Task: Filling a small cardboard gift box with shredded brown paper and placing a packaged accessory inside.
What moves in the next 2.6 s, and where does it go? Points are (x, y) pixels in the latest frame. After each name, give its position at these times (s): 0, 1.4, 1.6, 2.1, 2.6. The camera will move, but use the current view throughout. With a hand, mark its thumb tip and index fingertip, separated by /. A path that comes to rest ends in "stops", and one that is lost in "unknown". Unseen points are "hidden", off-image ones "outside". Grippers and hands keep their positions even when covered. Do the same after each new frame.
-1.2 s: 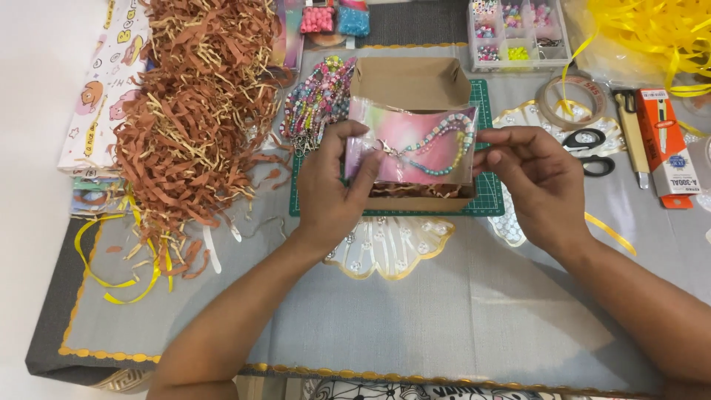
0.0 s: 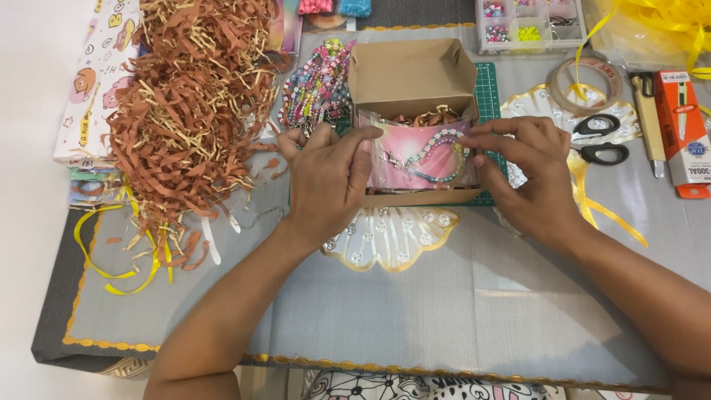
left hand: (364, 145)/(379, 139) (356, 140)/(365, 125) (350, 140)/(361, 120) (366, 184)/(367, 165) (382, 195)/(371, 177)
right hand: (479, 156)/(461, 144) (449, 196)/(462, 145) (450, 195)/(462, 145) (458, 185)/(469, 141) (463, 185)/(470, 134)

